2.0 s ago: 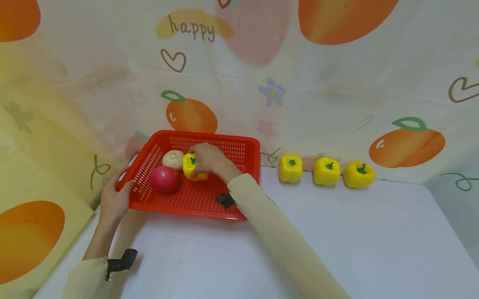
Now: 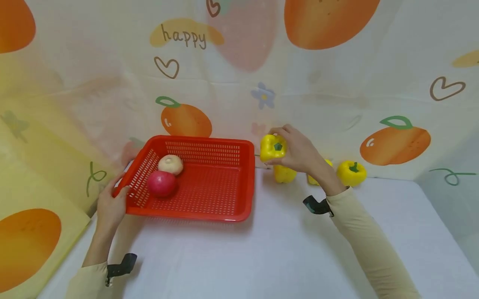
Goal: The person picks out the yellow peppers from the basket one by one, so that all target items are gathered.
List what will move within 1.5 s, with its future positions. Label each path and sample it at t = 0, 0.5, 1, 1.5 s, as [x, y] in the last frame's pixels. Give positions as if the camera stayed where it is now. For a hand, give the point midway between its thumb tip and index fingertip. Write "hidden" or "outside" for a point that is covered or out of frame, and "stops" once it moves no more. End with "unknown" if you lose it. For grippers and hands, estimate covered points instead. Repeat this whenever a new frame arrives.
yellow bell pepper: [272, 149] [309, 148] [343, 146] [365, 150]
right hand: [264, 150] [299, 150] [332, 146] [355, 150]

